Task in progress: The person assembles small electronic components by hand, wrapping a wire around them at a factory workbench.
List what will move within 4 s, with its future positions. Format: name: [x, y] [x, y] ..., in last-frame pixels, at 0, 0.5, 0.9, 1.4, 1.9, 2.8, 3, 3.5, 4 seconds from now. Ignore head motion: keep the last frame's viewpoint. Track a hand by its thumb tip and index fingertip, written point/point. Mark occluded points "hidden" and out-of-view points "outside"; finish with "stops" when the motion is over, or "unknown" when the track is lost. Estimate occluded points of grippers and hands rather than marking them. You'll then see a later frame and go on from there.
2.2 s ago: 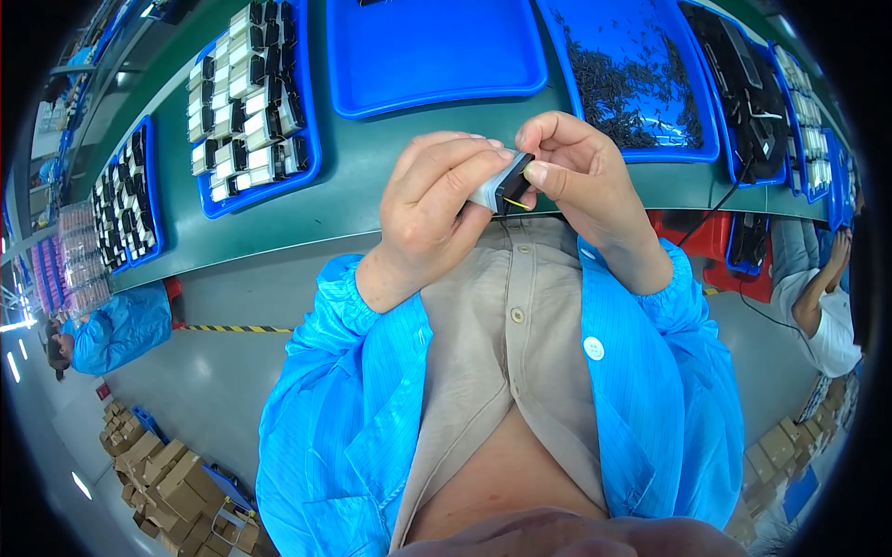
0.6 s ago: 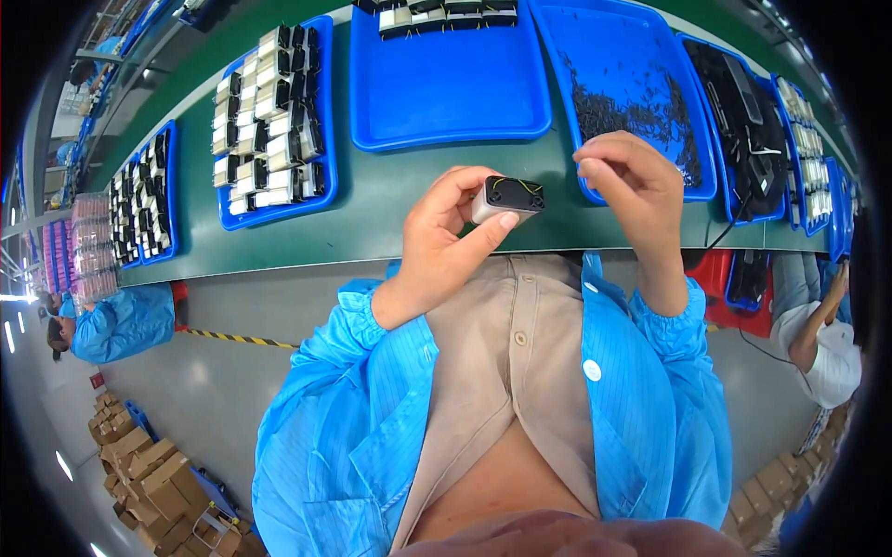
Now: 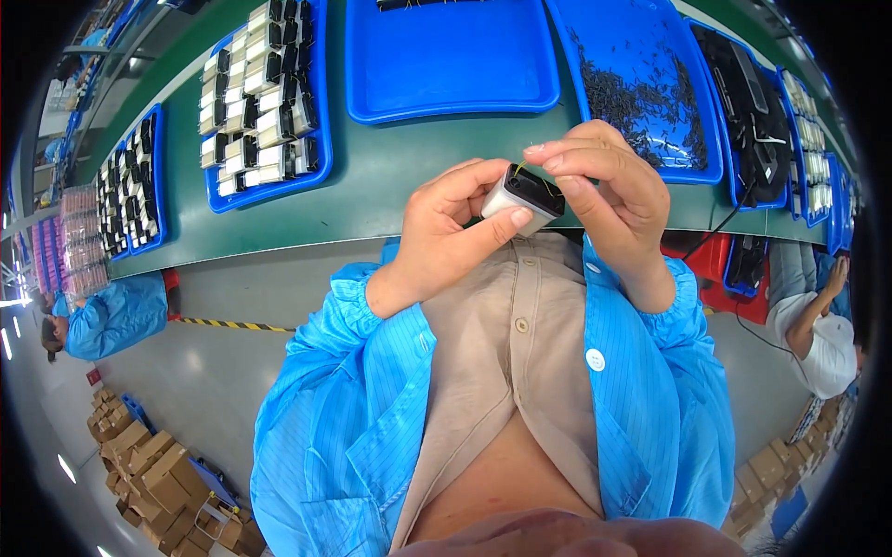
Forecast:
white component with black cap and yellow wires: [523, 199] [526, 207] [537, 211] [517, 198] [523, 196] [520, 190] [524, 194] stops
left hand: [521, 217]/[522, 169] [531, 230]/[527, 184] [546, 231]/[545, 185] [524, 220]/[515, 178] [532, 216]/[521, 175] [532, 209]/[522, 171] [533, 213]/[522, 173] [538, 219]/[526, 179] [537, 218]/[527, 180]
right hand: [558, 176]/[549, 165] [572, 167]/[552, 159] [593, 165]/[582, 162] [568, 169]/[563, 157] [554, 188]/[556, 172] [559, 186]/[564, 173] [579, 171]/[576, 155] [578, 173]/[570, 158] [574, 177]/[565, 162]

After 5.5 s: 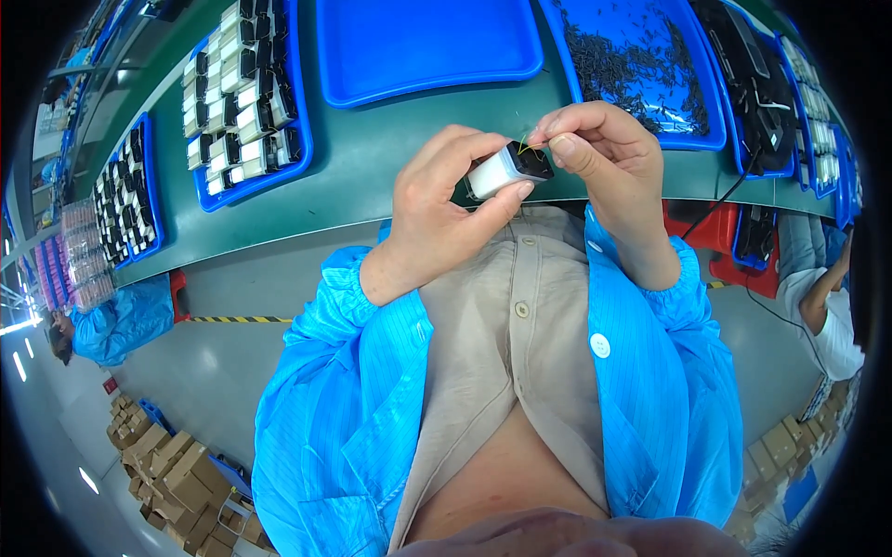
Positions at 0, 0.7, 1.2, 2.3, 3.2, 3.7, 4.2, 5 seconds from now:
white component with black cap and yellow wires: hidden [510, 168] [510, 168] [511, 171] [519, 177] [525, 181] [525, 200] [502, 219]

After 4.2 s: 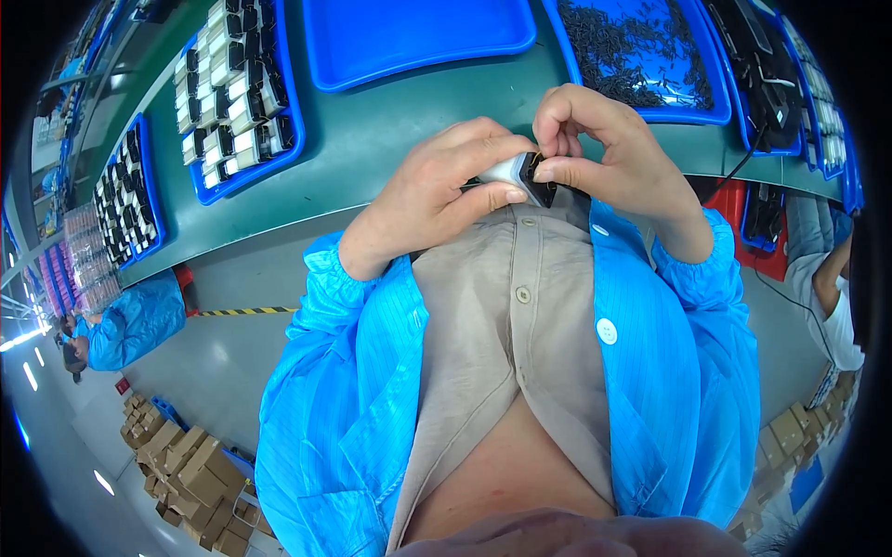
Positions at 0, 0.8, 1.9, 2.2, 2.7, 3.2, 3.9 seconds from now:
white component with black cap and yellow wires: [521, 175] [496, 195] [496, 199] [486, 191] [486, 187] [488, 183] [469, 166]
left hand: [522, 197]/[534, 150] [494, 204]/[525, 166] [495, 207]/[527, 170] [464, 198]/[513, 166] [469, 178]/[519, 153] [476, 177]/[515, 152] [444, 168]/[489, 97]
right hand: [541, 171]/[552, 152] [541, 183]/[521, 145] [531, 171]/[512, 153] [544, 144]/[521, 125] [538, 165]/[530, 142] [538, 150]/[537, 138] [532, 105]/[515, 93]

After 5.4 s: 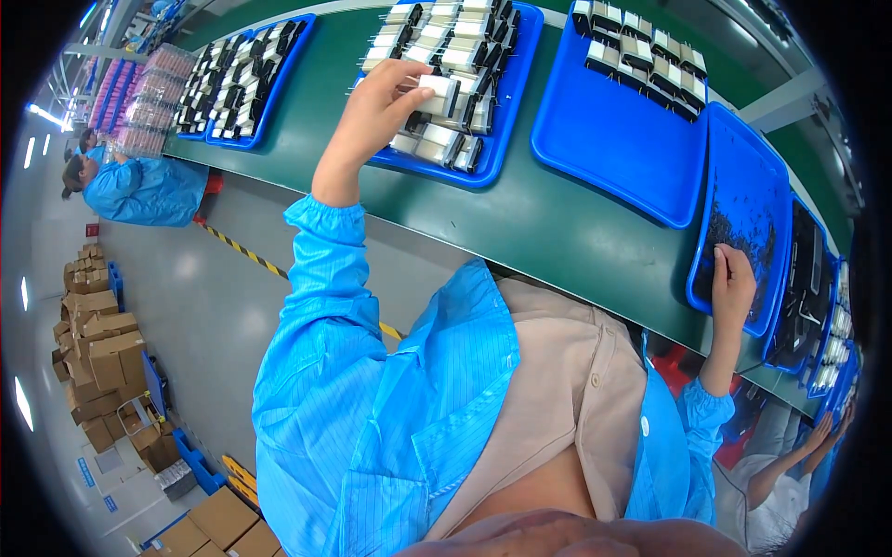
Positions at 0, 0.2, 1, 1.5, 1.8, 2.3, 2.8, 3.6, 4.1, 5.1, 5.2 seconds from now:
white component with black cap and yellow wires: [602, 57] [602, 57] [602, 57] [630, 60] [622, 73] [666, 248] [644, 264] [637, 261] [649, 278] stops
left hand: [429, 92]/[426, 69] [444, 84]/[440, 61] [595, 71]/[608, 63] [609, 56]/[637, 47] [621, 91]/[615, 54] [663, 283]/[679, 233] [635, 299]/[648, 255] [643, 296]/[645, 247] [644, 301]/[651, 266] stops
right hand: [721, 253]/[723, 249] [721, 253]/[722, 250] [720, 253]/[721, 249] [710, 257]/[711, 254] [717, 257]/[722, 257] [696, 256]/[700, 254] [673, 267]/[675, 263] [677, 303]/[690, 301] [702, 292]/[695, 281] stops

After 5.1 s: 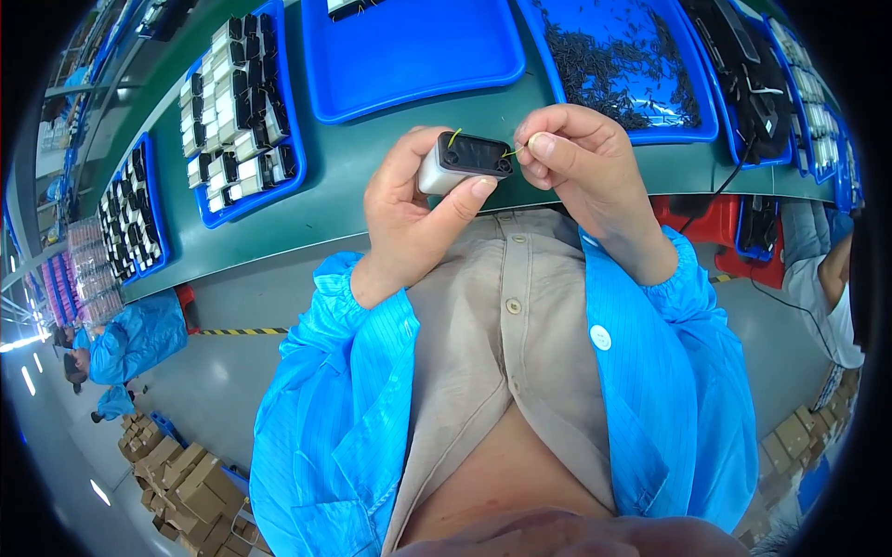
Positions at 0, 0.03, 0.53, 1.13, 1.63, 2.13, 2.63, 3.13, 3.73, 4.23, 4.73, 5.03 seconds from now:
white component with black cap and yellow wires: [464, 163] [464, 163] [462, 161] [463, 159] [466, 165] [472, 172] [485, 183] [483, 175] [481, 160] [488, 155] [508, 181] [511, 191]
left hand: [487, 187]/[468, 144] [486, 185]/[468, 143] [484, 182]/[463, 140] [482, 179]/[462, 138] [492, 183]/[464, 144] [485, 181]/[467, 148] [477, 189]/[481, 159] [499, 197]/[484, 152] [479, 158]/[490, 141] [490, 156]/[498, 138] [497, 179]/[519, 148] [491, 185]/[523, 159]
right hand: [543, 139]/[521, 130] [541, 139]/[519, 131] [537, 137]/[516, 130] [534, 139]/[513, 131] [523, 158]/[512, 140] [515, 163]/[513, 153] [513, 177]/[519, 156] [558, 150]/[545, 137] [587, 88]/[587, 82] [602, 78]/[598, 70] [582, 110]/[573, 99] [551, 143]/[542, 134]

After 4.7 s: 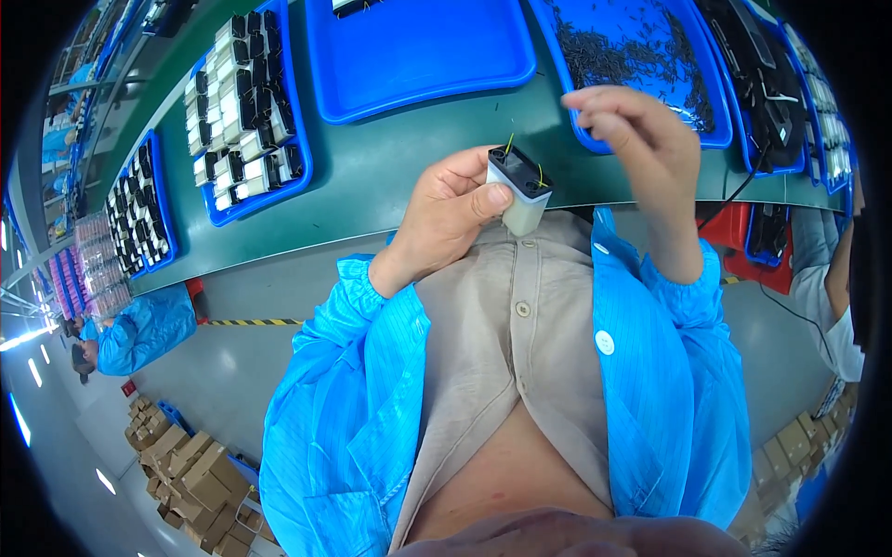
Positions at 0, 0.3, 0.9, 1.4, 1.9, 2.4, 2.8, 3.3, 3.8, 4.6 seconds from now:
white component with black cap and yellow wires: [519, 189] [521, 200] [527, 211] [523, 204] [523, 203] [520, 200] [538, 213] [532, 209] stops
left hand: [507, 189]/[530, 154] [501, 196]/[534, 166] [512, 218]/[539, 173] [506, 208]/[534, 166] [506, 208]/[531, 160] [508, 209]/[528, 157] [533, 220]/[546, 184] [526, 217]/[540, 176] [527, 212]/[538, 173] [524, 209]/[536, 167]
right hand: [597, 116]/[588, 104] [563, 153]/[555, 144] [570, 158]/[552, 150] [565, 166]/[553, 154] [559, 166]/[549, 152] [559, 163]/[549, 152] [563, 168]/[560, 161] [569, 146]/[561, 130] [554, 153]/[540, 141] [552, 150]/[541, 139]

